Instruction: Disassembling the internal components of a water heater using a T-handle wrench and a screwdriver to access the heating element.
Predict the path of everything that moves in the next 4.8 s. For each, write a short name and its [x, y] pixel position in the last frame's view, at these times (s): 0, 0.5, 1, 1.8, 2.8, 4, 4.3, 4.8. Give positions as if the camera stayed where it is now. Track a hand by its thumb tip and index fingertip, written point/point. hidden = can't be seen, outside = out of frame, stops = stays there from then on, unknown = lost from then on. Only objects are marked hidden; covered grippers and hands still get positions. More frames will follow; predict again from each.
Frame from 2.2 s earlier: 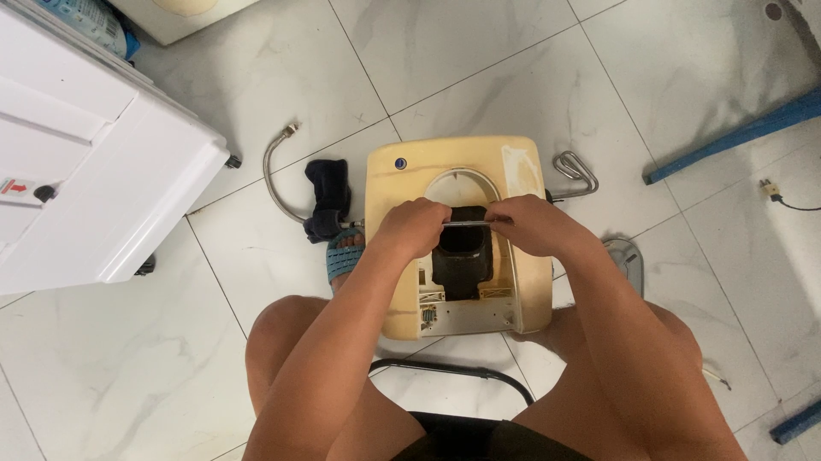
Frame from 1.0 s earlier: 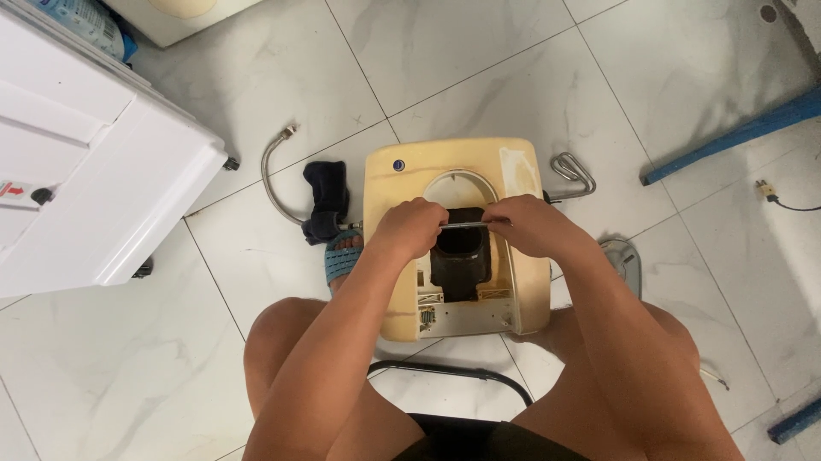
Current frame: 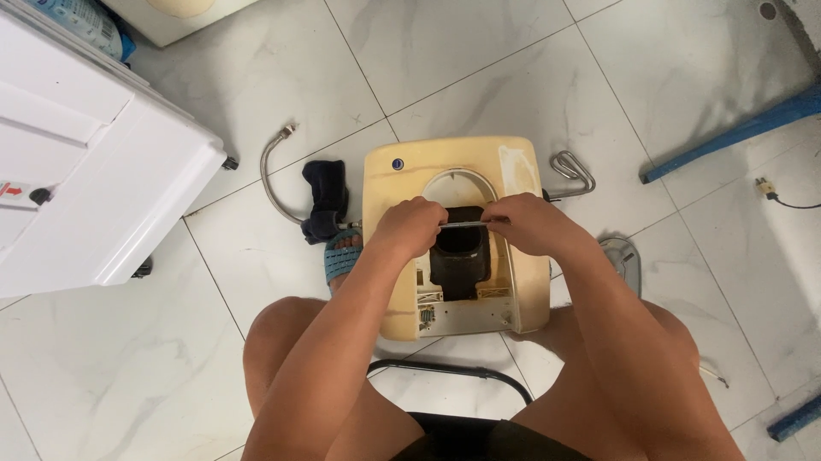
left hand: [435, 229]/[436, 231] [435, 230]/[435, 231] [436, 230]/[434, 234] [435, 232]/[428, 236] [428, 231]/[421, 245] [426, 231]/[418, 240] [420, 235]/[412, 247] [421, 232]/[410, 243]
right hand: [492, 224]/[479, 226] [493, 225]/[479, 226] [491, 227]/[482, 232] [491, 229]/[495, 240] [503, 230]/[515, 241] [501, 231]/[507, 241] [502, 232]/[517, 243] [503, 229]/[516, 238]

